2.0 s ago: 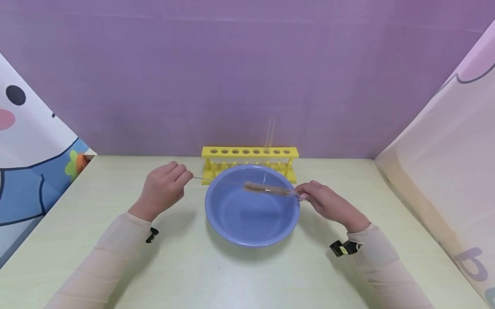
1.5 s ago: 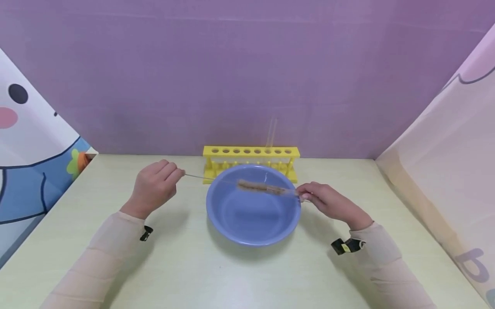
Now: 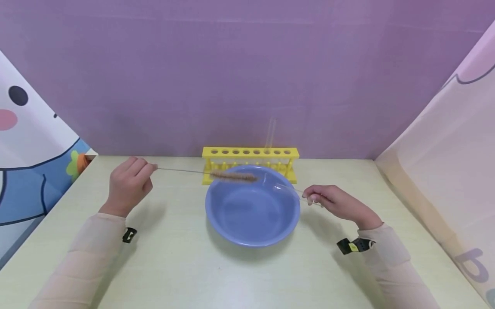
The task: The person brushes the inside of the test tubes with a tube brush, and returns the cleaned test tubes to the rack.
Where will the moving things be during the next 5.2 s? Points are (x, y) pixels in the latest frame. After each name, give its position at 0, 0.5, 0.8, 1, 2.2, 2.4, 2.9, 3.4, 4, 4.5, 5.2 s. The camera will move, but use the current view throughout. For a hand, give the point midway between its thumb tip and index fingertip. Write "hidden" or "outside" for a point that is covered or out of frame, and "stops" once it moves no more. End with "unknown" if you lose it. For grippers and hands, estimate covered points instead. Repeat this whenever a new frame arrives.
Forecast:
wire tube brush with brown bristles: (206, 173) (209, 175) (212, 176) (214, 176) (218, 179) (219, 179) (220, 179) (226, 180) (231, 180) (234, 179) (238, 181)
clear glass test tube: (306, 195) (304, 195) (302, 194) (301, 194) (298, 196) (297, 196) (298, 196) (297, 195) (296, 190) stops
left hand: (147, 168) (150, 168) (153, 169) (154, 169) (159, 169) (161, 169) (164, 167) (169, 171) (174, 173) (175, 173) (181, 178)
right hand: (306, 201) (303, 199) (302, 199) (301, 199) (297, 200) (298, 201) (297, 201) (294, 199) (295, 195) (293, 192) (291, 192)

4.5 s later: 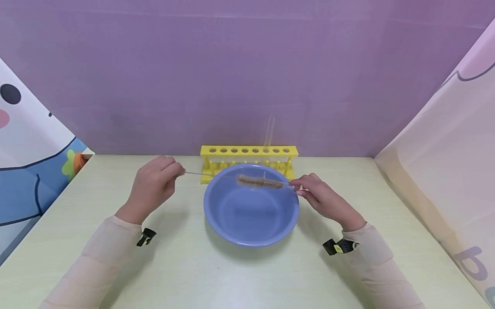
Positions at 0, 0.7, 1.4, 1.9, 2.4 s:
wire tube brush with brown bristles: (233, 178) (236, 180) (237, 180) (241, 180) (244, 181)
left hand: (173, 172) (179, 177) (178, 177) (181, 180) (185, 182)

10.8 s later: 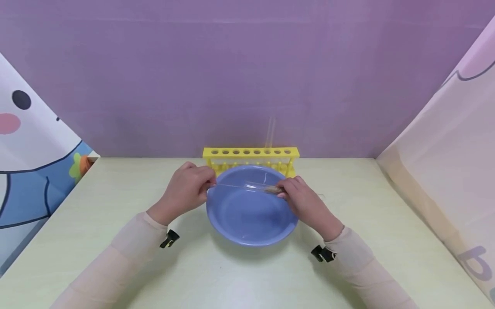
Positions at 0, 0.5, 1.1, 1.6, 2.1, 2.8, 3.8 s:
wire tube brush with brown bristles: (258, 188) (256, 189) (254, 190) stops
clear glass test tube: (282, 191) (283, 192) (286, 193) (287, 194) (289, 194) stops
left hand: (208, 184) (205, 185) (202, 184) (198, 184) (195, 184) (187, 185) (201, 186)
right hand: (276, 193) (276, 193) (278, 194) (280, 195) (282, 196) (285, 196) (286, 198)

